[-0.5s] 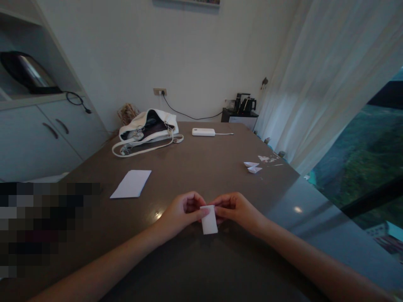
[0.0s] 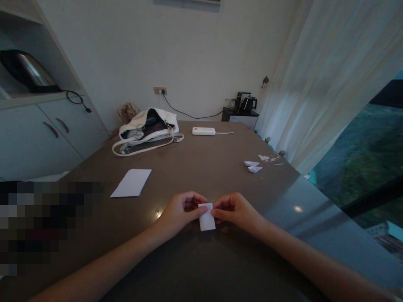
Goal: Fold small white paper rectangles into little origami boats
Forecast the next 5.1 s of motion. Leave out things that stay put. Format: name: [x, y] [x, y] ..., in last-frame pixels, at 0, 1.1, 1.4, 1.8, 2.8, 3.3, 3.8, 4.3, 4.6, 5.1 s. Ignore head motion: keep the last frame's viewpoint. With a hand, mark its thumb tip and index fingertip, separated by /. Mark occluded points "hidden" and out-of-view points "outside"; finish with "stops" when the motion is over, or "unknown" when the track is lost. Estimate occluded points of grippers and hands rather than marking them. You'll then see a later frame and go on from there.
small white folded paper: [207, 218] [210, 217] [208, 220] [212, 216] [213, 212] [213, 211] [217, 225] [214, 230] [209, 217] [208, 219]
left hand: [209, 209]/[206, 205] [208, 205]/[205, 209] [208, 208]/[207, 212] [208, 205]/[206, 215] [212, 210]/[206, 227] [212, 216]/[207, 230] [214, 228]/[210, 242] [209, 219]/[202, 231] [202, 207]/[195, 222] [203, 209]/[198, 221]
right hand: [210, 217]/[210, 215] [209, 214]/[215, 213] [208, 214]/[211, 215] [213, 204]/[213, 211] [215, 200]/[218, 210] [216, 198]/[218, 208] [213, 221]/[210, 221] [212, 220]/[214, 224] [220, 200]/[222, 205] [215, 205]/[216, 210]

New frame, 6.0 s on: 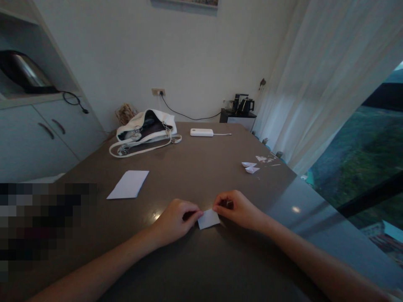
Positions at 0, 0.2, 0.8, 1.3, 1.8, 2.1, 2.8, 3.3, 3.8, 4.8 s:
small white folded paper: [208, 219] [208, 219] [209, 213] [207, 212] [206, 210] [208, 210] [206, 208] [210, 219] [212, 225] [205, 219]
left hand: [204, 213]/[199, 226] [203, 213]/[198, 225] [202, 208]/[197, 220] [207, 222]/[210, 204] [208, 219]/[206, 202] [211, 223]/[211, 209] [199, 206]/[206, 190] [207, 214]/[212, 208] [210, 218]/[211, 212] [195, 210]/[202, 208]
right hand: [213, 209]/[213, 214] [214, 209]/[214, 213] [213, 204]/[215, 210] [212, 202]/[215, 210] [210, 207]/[217, 219] [208, 218]/[210, 212] [211, 208]/[213, 197] [206, 217]/[209, 205] [206, 211]/[209, 206] [215, 210]/[207, 213]

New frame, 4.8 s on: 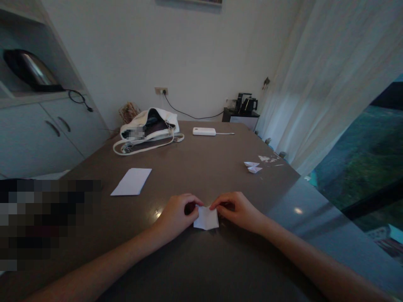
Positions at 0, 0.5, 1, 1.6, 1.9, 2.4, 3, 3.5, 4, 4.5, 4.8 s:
left hand: [197, 208]/[204, 207] [199, 212]/[198, 210] [200, 218]/[202, 218] [201, 217]/[207, 217] [200, 218]/[207, 219] [202, 218]/[208, 221] [200, 220]/[206, 220] [201, 220]/[208, 221] [202, 221]/[206, 223] [202, 222]/[205, 224] [202, 216]/[202, 221]
right hand: [218, 209]/[209, 211] [213, 216]/[209, 216] stops

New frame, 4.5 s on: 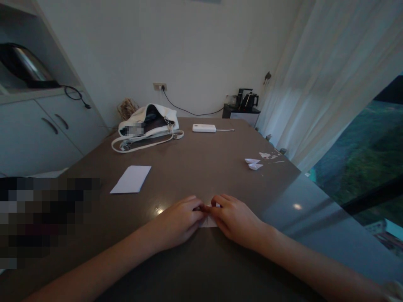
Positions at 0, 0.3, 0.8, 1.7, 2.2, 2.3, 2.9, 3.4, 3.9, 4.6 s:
left hand: [203, 219]/[205, 221] [202, 213]/[202, 218] [202, 214]/[202, 213] [199, 216]/[200, 214] [196, 217]/[205, 221] [196, 217]/[205, 221] [202, 224]/[212, 217] [202, 224]/[212, 218] [203, 225]/[210, 219] [203, 227]/[212, 213]
right hand: [214, 215]/[206, 212] [213, 215]/[205, 214] [213, 215]/[206, 214] [213, 217]/[205, 214] [214, 215]/[217, 201] [215, 213]/[219, 203] [216, 207]/[216, 195] [212, 206]/[215, 206] [216, 214]/[213, 217] [217, 218]/[214, 222]

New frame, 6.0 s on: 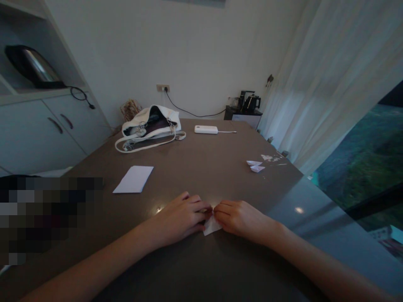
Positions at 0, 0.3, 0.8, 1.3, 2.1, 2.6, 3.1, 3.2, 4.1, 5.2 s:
left hand: [205, 227]/[210, 221] [206, 227]/[211, 218] [205, 226]/[216, 220] [206, 225]/[216, 221] [205, 224]/[218, 221] [205, 223]/[219, 223] [204, 224]/[220, 223] [204, 223]/[220, 224] [209, 232]/[208, 225] [207, 216]/[206, 216]
right hand: [219, 221]/[218, 222] [218, 221]/[218, 223] [224, 221]/[217, 225] [215, 208]/[217, 209] [227, 215]/[229, 218] [219, 213]/[222, 213] [217, 212]/[219, 210] [215, 208]/[215, 207] [220, 229]/[216, 224] [218, 214]/[214, 216]

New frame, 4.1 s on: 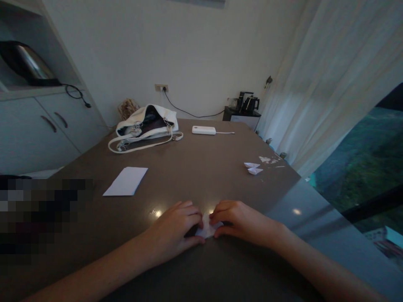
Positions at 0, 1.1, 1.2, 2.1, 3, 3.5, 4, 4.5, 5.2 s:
small white folded paper: [208, 228] [206, 227] [206, 226] [209, 226] [210, 227] [209, 216] [207, 217] [208, 219] [207, 224]
left hand: [202, 240]/[202, 231] [201, 221]/[200, 222] [199, 222]/[200, 220] [200, 224]/[202, 222] [199, 226]/[200, 222] [201, 222]/[201, 222] [207, 222]/[205, 224] [204, 214]/[201, 226] [202, 229]/[202, 230]
right hand: [213, 236]/[210, 231] [212, 219]/[209, 222] [213, 218]/[211, 221] [221, 223]/[223, 223] [223, 221]/[214, 217] [214, 224]/[213, 218] [209, 223]/[213, 227] [211, 217]/[214, 225] [214, 227]/[212, 229]

